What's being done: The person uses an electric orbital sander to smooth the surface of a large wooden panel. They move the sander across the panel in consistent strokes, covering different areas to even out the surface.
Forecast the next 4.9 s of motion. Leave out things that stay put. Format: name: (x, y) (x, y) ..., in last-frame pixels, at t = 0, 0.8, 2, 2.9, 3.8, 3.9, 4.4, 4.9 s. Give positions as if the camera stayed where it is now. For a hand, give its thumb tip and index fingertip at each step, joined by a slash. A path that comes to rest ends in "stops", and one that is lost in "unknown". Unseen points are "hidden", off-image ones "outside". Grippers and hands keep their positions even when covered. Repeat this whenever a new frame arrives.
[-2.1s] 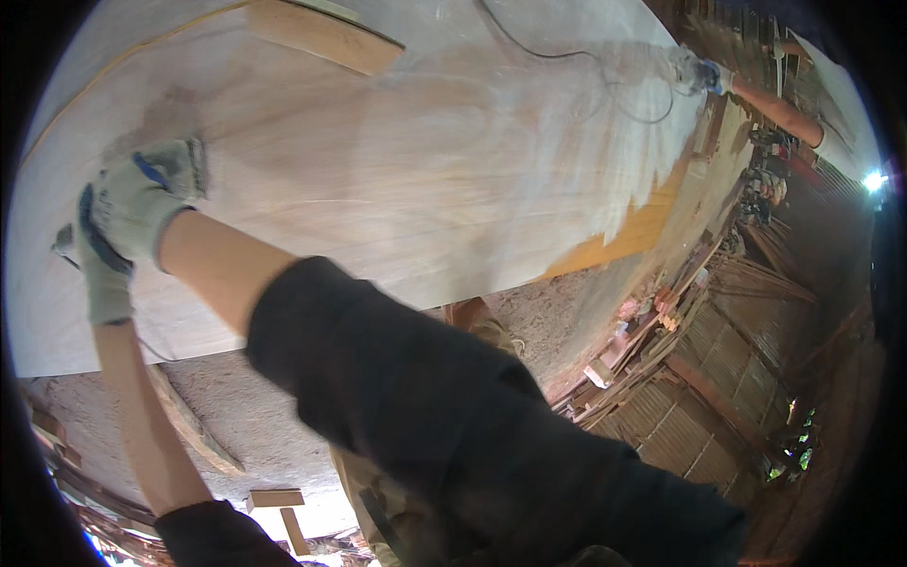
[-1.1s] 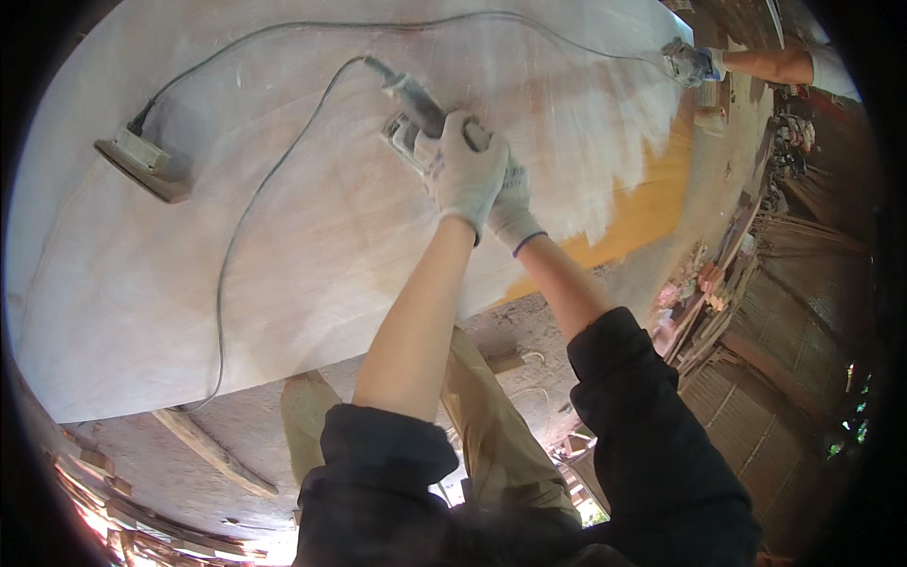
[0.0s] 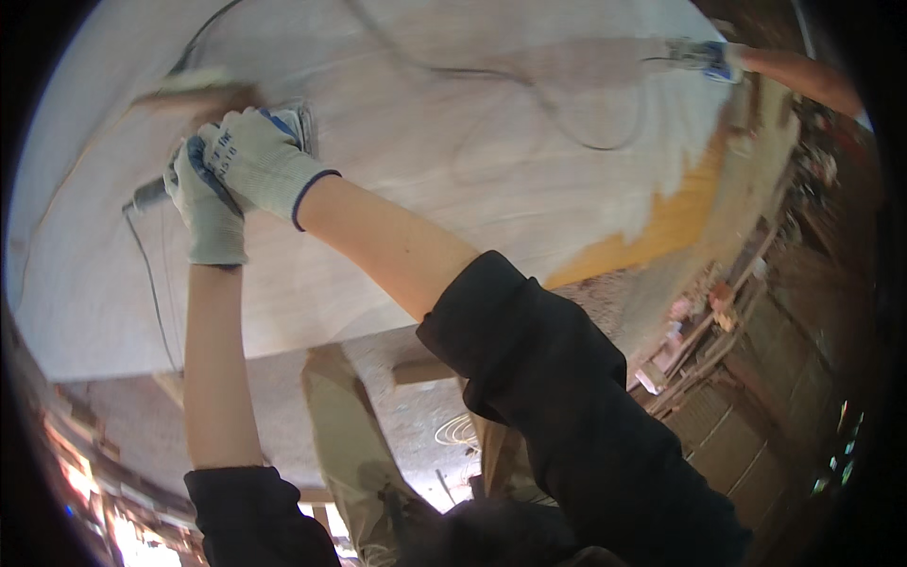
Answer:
gray-blue electric orbital sander: (241, 159) (392, 204) (598, 239) (540, 292) (591, 245) (555, 265) (606, 281) hidden
left hand: (188, 140)/(194, 132) (419, 202)/(389, 183) (631, 241)/(598, 227) (497, 317)/(505, 278) (545, 262)/(549, 221) (500, 282)/(502, 240) (581, 300)/(591, 263) (658, 284)/(660, 254)
right hand: (226, 176)/(216, 150) (403, 241)/(402, 203) (599, 258)/(612, 230) (556, 292)/(563, 293) (621, 248)/(625, 249) (586, 270)/(590, 271) (619, 275)/(621, 281) unknown

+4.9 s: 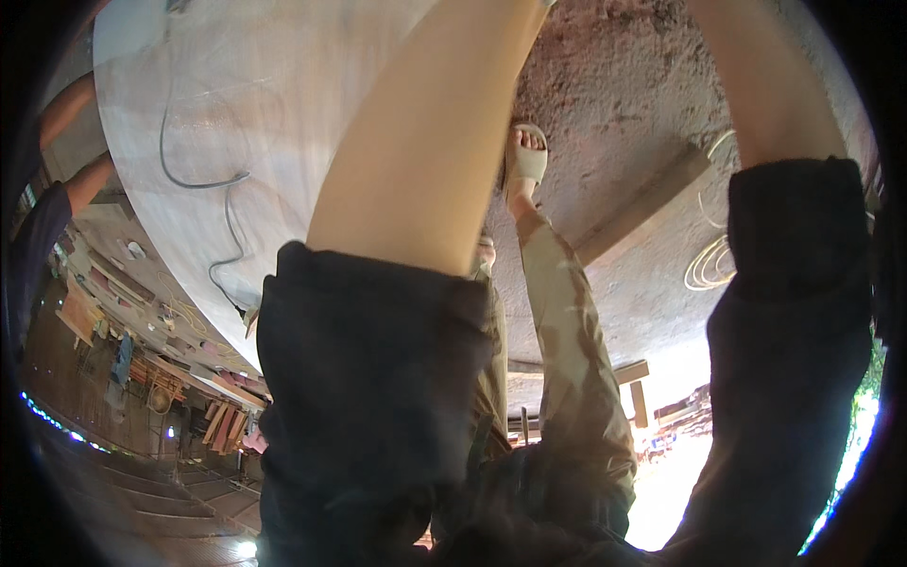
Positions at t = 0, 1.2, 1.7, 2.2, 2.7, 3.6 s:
gray-blue electric orbital sander: hidden outside (511, 46) (430, 185) outside (355, 6)
left hand: outside (600, 18)/outside (539, 113)/(474, 39) (426, 247)/(419, 228) (409, 24)/(396, 14) (358, 62)/(352, 65)

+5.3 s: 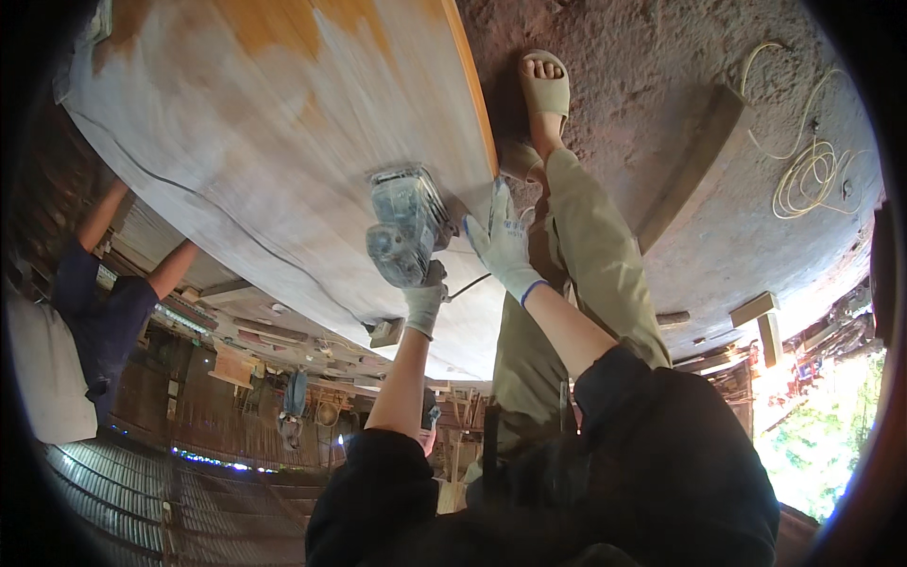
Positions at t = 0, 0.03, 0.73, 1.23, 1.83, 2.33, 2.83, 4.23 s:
gray-blue electric orbital sander: (407, 224) (411, 229) outside (420, 125) outside hidden hidden outside
left hand: (436, 260)/(437, 268) (440, 263)/(442, 272) outside (467, 174)/(412, 149) (441, 8)/(365, 6) unknown
right hand: (469, 215)/(500, 179) (469, 220)/(502, 183) outside (377, 150)/(414, 95) outside unknown

